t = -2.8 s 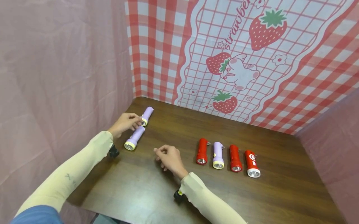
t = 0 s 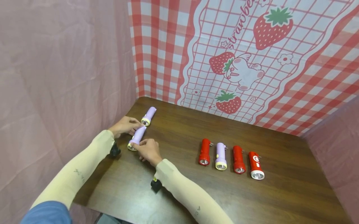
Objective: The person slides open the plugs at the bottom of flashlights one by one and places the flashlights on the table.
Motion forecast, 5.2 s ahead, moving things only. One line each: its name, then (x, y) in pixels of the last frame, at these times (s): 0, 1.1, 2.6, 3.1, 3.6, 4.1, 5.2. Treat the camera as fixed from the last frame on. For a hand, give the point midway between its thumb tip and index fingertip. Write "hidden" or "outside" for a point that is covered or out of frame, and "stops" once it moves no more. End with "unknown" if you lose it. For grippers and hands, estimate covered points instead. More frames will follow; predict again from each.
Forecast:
purple flashlight with yellow rim: (137, 137) (148, 141) (176, 153) (180, 155) (180, 156) (183, 155) (185, 159)
left hand: (146, 126) (155, 128) (180, 142) (183, 143) (185, 142) (188, 143) (191, 153)
right hand: (138, 145) (151, 150) (180, 165) (184, 167) (185, 166) (185, 165) (187, 164)

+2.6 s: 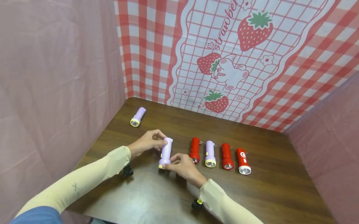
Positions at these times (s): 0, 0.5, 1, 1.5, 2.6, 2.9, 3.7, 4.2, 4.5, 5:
purple flashlight with yellow rim: (166, 152) (170, 154) (170, 154) (173, 154) (175, 158) stops
left hand: (170, 141) (173, 142) (175, 141) (178, 142) (180, 152) (180, 152) (182, 149) stops
right hand: (170, 164) (174, 165) (175, 165) (176, 164) stops

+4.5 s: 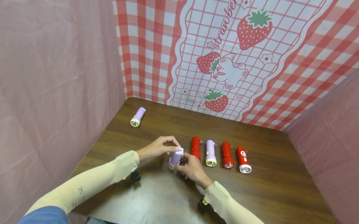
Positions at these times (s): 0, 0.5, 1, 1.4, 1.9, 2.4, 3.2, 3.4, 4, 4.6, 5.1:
purple flashlight with yellow rim: (176, 158) (176, 158) (176, 158) (176, 158) (176, 158) (176, 158) (176, 159) (175, 158) (175, 151) (178, 145) (180, 143)
left hand: (183, 148) (183, 148) (184, 149) (184, 149) (184, 149) (183, 151) (181, 151) (181, 148) (179, 137) (182, 132) (184, 130)
right hand: (178, 162) (178, 162) (178, 162) (178, 162) (178, 162) (178, 163) (177, 162) (177, 162) (179, 160) (181, 155) (183, 152)

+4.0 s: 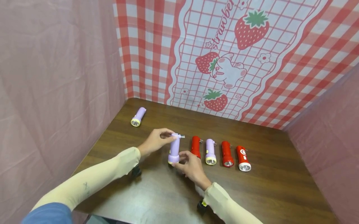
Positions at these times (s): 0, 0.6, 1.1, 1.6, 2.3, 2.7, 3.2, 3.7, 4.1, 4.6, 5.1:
purple flashlight with yellow rim: (174, 149) (177, 144) (179, 141) stops
left hand: (179, 136) (182, 131) (184, 129) (185, 131) (186, 132) (185, 133) (185, 134) (185, 134) (182, 135) (183, 146) (181, 153)
right hand: (179, 159) (181, 154) (182, 150) (184, 150) (185, 149) (184, 149) (184, 149) (185, 149) (188, 148) (187, 152) (184, 156)

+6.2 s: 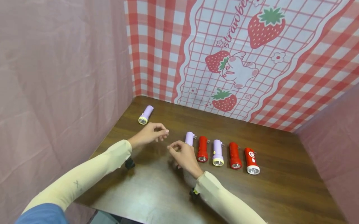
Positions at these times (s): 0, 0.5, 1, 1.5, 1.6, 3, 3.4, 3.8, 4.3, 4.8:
left hand: (171, 133) (159, 110) (152, 105) (148, 104) (148, 104) (150, 108) stops
right hand: (172, 148) (162, 142) (157, 137) (152, 132) (152, 130) (147, 122) (147, 121) (146, 123) (146, 125) (148, 129)

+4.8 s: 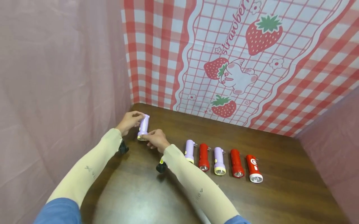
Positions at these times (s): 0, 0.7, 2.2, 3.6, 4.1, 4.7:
purple flashlight with yellow rim: (144, 127) (154, 138) (161, 152) (162, 158) stops
left hand: (148, 115) (158, 126) (166, 139) (166, 150) (166, 154) (168, 150)
right hand: (147, 136) (157, 148) (166, 162) (166, 165) stops

